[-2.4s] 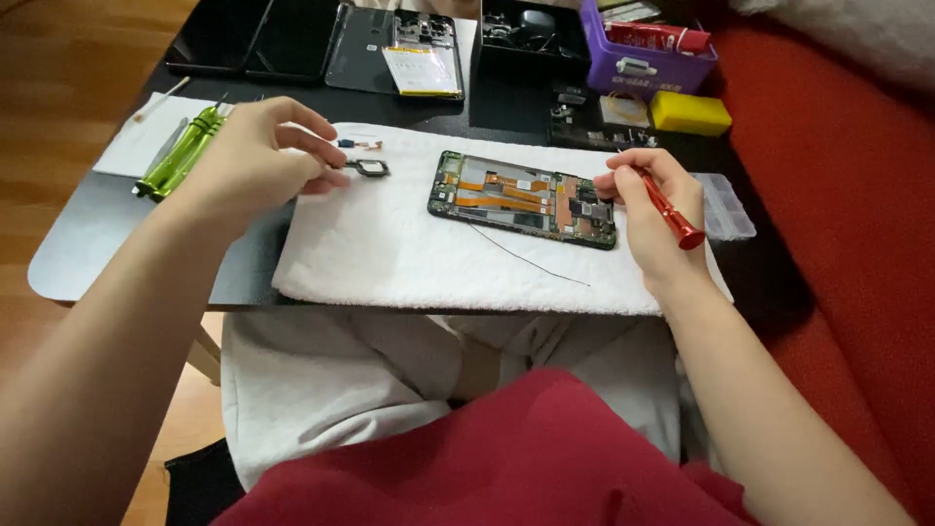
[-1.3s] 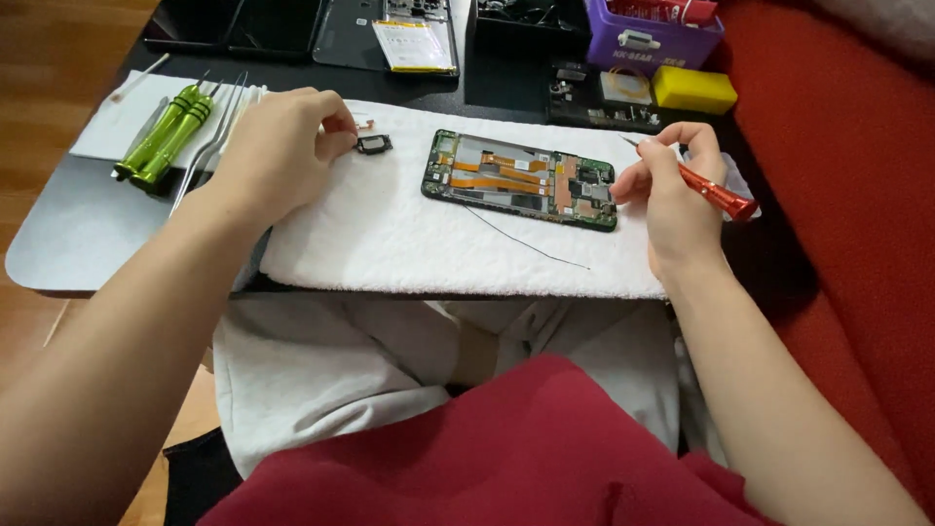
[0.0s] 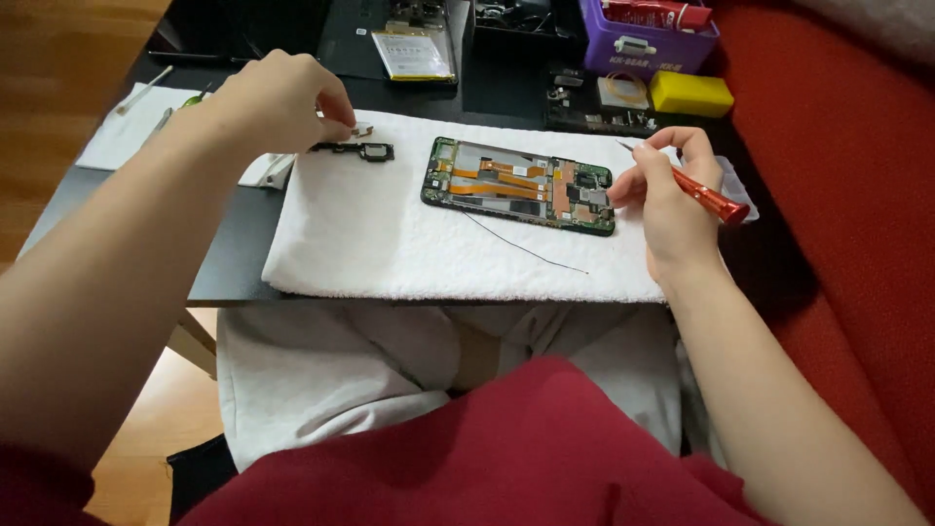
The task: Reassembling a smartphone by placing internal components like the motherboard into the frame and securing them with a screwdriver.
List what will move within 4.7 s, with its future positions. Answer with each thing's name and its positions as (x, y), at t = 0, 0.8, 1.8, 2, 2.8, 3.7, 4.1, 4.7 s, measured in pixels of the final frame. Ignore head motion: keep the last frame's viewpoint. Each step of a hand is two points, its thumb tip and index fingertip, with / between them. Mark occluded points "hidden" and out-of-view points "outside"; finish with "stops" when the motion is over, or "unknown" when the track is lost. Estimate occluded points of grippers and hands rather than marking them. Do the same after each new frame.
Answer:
red screwdriver: (692, 187) (611, 145) (657, 79) (638, 66) (623, 61) (655, 182) (703, 183) (713, 174)
black loudspeaker module: (356, 150) (356, 150) (356, 150) (357, 152) (355, 136) (369, 142) (342, 133) (342, 133)
left hand: (345, 132)/(348, 131) (468, 115)/(463, 121) (367, 139)/(362, 124) (347, 161)/(346, 146) (330, 133)/(344, 139) (344, 133)/(355, 139) (469, 216)/(472, 105) (492, 189)/(461, 104)
right hand: (639, 145)/(648, 147) (540, 121)/(561, 108) (639, 112)/(661, 77) (619, 100)/(644, 67) (615, 86)/(597, 103) (614, 132)/(616, 148) (679, 128)/(666, 155) (699, 123)/(670, 151)

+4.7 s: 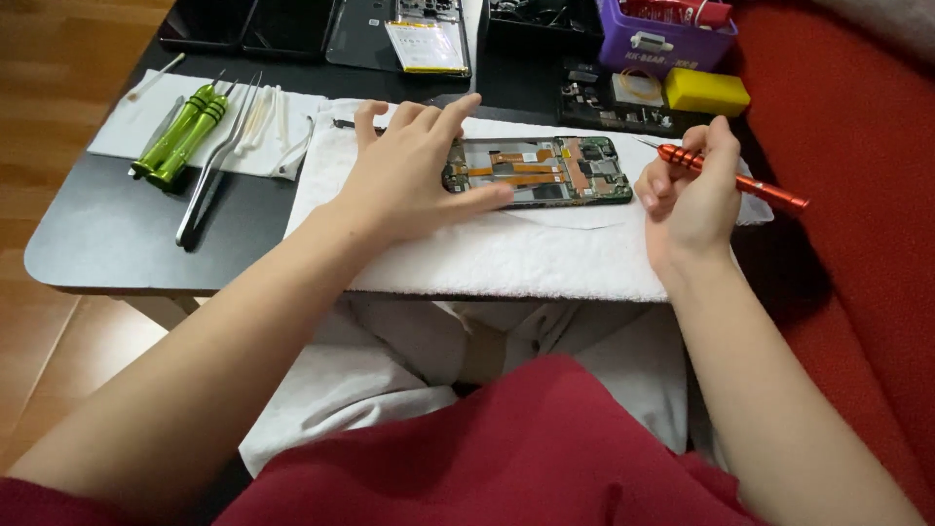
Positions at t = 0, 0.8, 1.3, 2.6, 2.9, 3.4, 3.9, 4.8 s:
red screwdriver: (730, 177) (694, 183) (699, 179) (694, 188) (696, 175) (686, 186) stops
left hand: (505, 188)/(475, 102) (458, 195)/(463, 177) (465, 192)/(464, 186) (462, 189)/(456, 187) (463, 182)/(454, 185) (461, 179)/(454, 179) (462, 179)/(456, 178) (472, 186)/(451, 183)
right hand: (716, 124)/(686, 153) (638, 130)/(653, 132) (638, 129)/(639, 131) (636, 135)/(636, 135) (632, 136)/(634, 135) (622, 137)/(624, 135) (619, 137)/(621, 136) (620, 140)/(622, 143)

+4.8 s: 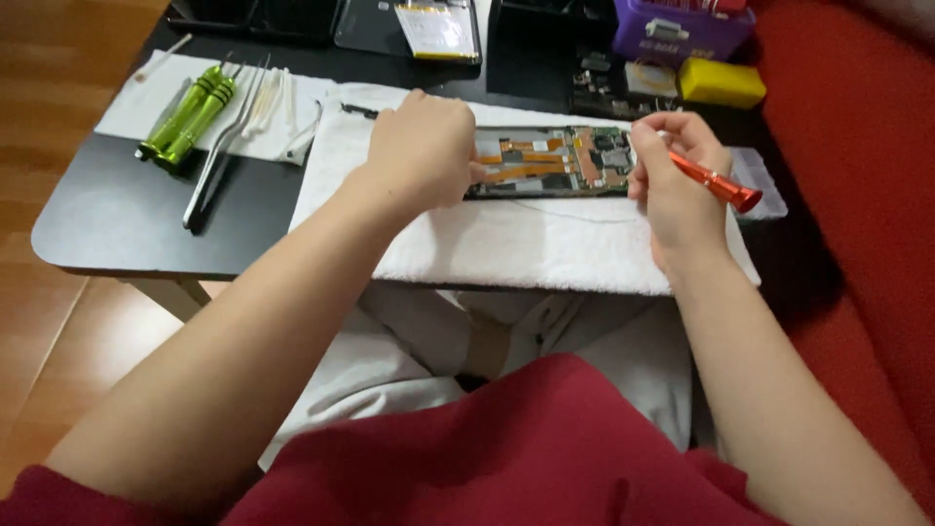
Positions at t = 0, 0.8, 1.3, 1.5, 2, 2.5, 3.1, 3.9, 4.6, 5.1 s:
red screwdriver: (698, 172) (695, 166) (698, 175) (697, 174) (706, 167) (695, 161) (675, 166) stops
orange ribbon cable: (522, 171) (520, 165) (522, 171) (522, 169) (529, 158) (522, 154) (523, 152) (561, 159) stops
left hand: (480, 171)/(459, 167) (478, 165)/(461, 159) (477, 164)/(462, 163) (479, 166)/(464, 159) (486, 142)/(466, 169) (485, 116)/(496, 122) (477, 129)/(483, 127) (571, 179)/(578, 154) stops
right hand: (633, 126)/(636, 129) (633, 125)/(634, 125) (633, 125)/(635, 124) (635, 125)/(635, 125) (642, 124)/(670, 124) (632, 133)/(644, 150) (615, 142)/(628, 163) (617, 145)/(619, 158) stops

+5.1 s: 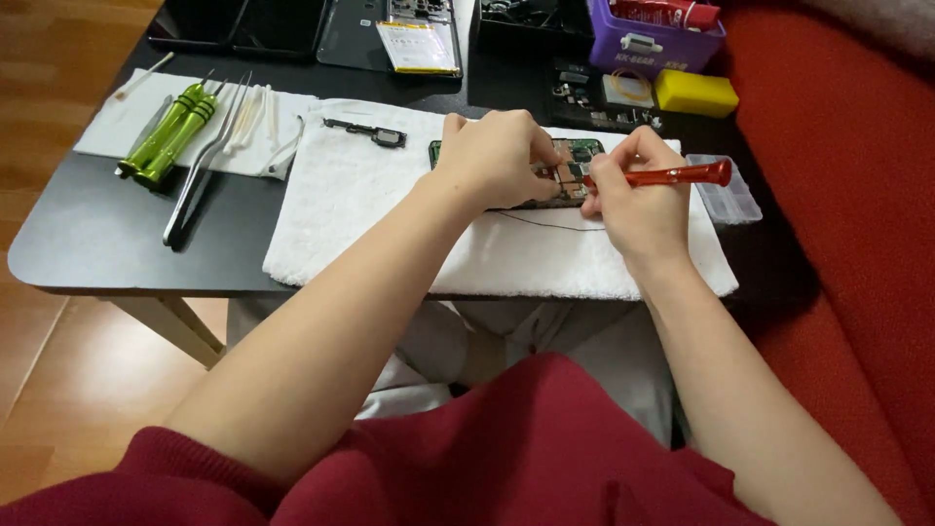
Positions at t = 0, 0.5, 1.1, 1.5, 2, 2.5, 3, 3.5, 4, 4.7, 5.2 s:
orange ribbon cable: (544, 172) (543, 173) (543, 172) (544, 171) (545, 170) hidden hidden hidden (531, 176) (526, 185) (528, 186)
left hand: (552, 194)/(562, 166) (552, 194)/(562, 165) (552, 194)/(564, 165) (552, 196)/(561, 167) (554, 198)/(561, 168) (553, 194)/(564, 170) (555, 194)/(564, 167) (561, 196)/(563, 170) (540, 188)/(546, 159) (506, 185)/(503, 181) (492, 181)/(496, 178)
right hand: (598, 157)/(597, 168) (597, 151)/(596, 162) (594, 145)/(583, 158) (592, 145)/(581, 153) (605, 135)/(587, 141) (591, 170)/(605, 168) (584, 172)/(594, 178) (608, 173)/(594, 166) (596, 172)/(594, 151) (596, 173)/(592, 157) (599, 171)/(591, 158)

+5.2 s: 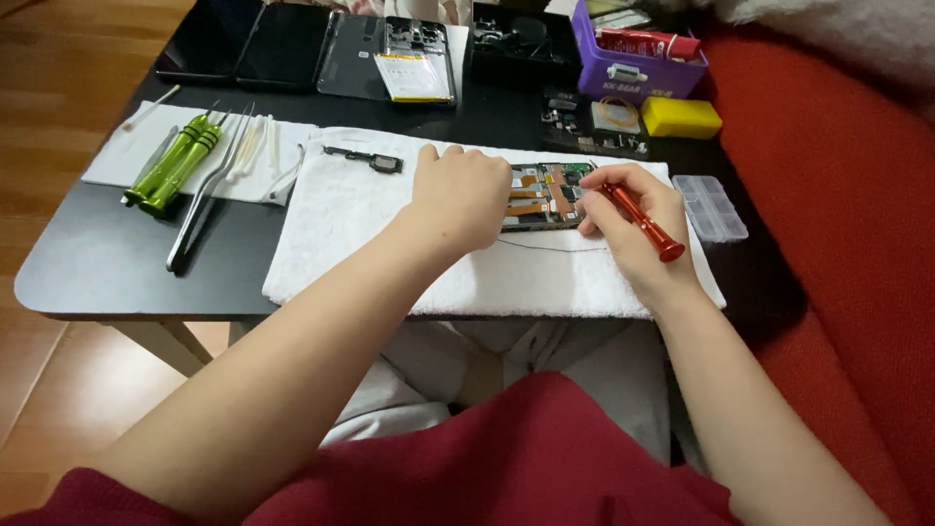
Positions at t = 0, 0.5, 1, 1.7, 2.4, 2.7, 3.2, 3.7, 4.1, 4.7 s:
red screwdriver: (637, 216) (637, 216) (640, 215) (641, 217) (639, 215) (639, 218) (646, 220) (662, 217) (652, 212) (626, 222)
orange ribbon cable: (520, 209) (519, 165) (421, 114) (387, 84) (394, 60) (408, 74) (410, 83) (417, 87) stops
left hand: (485, 205)/(489, 203) (476, 168)/(485, 149) (405, 110)/(401, 111) (364, 80)/(376, 90) (360, 61)/(346, 53) (382, 67)/(345, 71) (377, 60)/(355, 78) (395, 77)/(376, 67) (485, 144)/(486, 135) (536, 213)/(517, 160)
right hand: (587, 196)/(579, 184) (590, 194)/(580, 185) (591, 192)/(580, 189) (592, 193)/(579, 189) (592, 192)/(578, 189) (594, 193)/(580, 189) (593, 193)/(580, 189) (611, 177)/(598, 166) (586, 185)/(602, 190) (574, 202)/(583, 201)

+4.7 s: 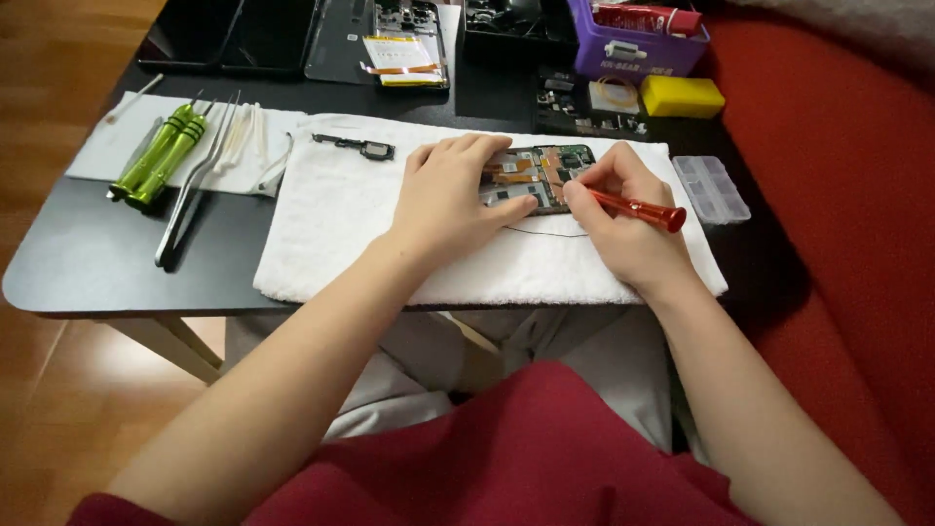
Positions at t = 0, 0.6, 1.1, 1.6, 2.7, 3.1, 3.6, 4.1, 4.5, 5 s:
red screwdriver: (625, 206) (617, 204) (610, 199) (632, 197) (630, 196) (630, 196) (639, 194) (636, 197) (632, 190) (628, 176)
orange ribbon cable: (498, 178) (498, 178) (498, 178) (498, 178) (489, 170) (491, 177) (405, 45) (405, 50) (423, 55) (423, 55)
left hand: (532, 199)/(512, 144) (531, 200)/(520, 161) (532, 201)/(522, 155) (464, 186)/(460, 165) (429, 192)/(442, 176) (435, 194)/(446, 173) (403, 79)/(391, 75) (393, 61)/(356, 53) (438, 112)/(447, 87) (528, 201)/(491, 134)
right hand: (571, 187)/(581, 185) (566, 189)/(576, 189) (564, 180)/(570, 180) (579, 169)/(584, 164) (576, 174)/(584, 164) (577, 173)/(586, 165) (581, 169)/(589, 166) (580, 172)/(586, 170) (578, 165)/(597, 163) (577, 152)/(583, 161)

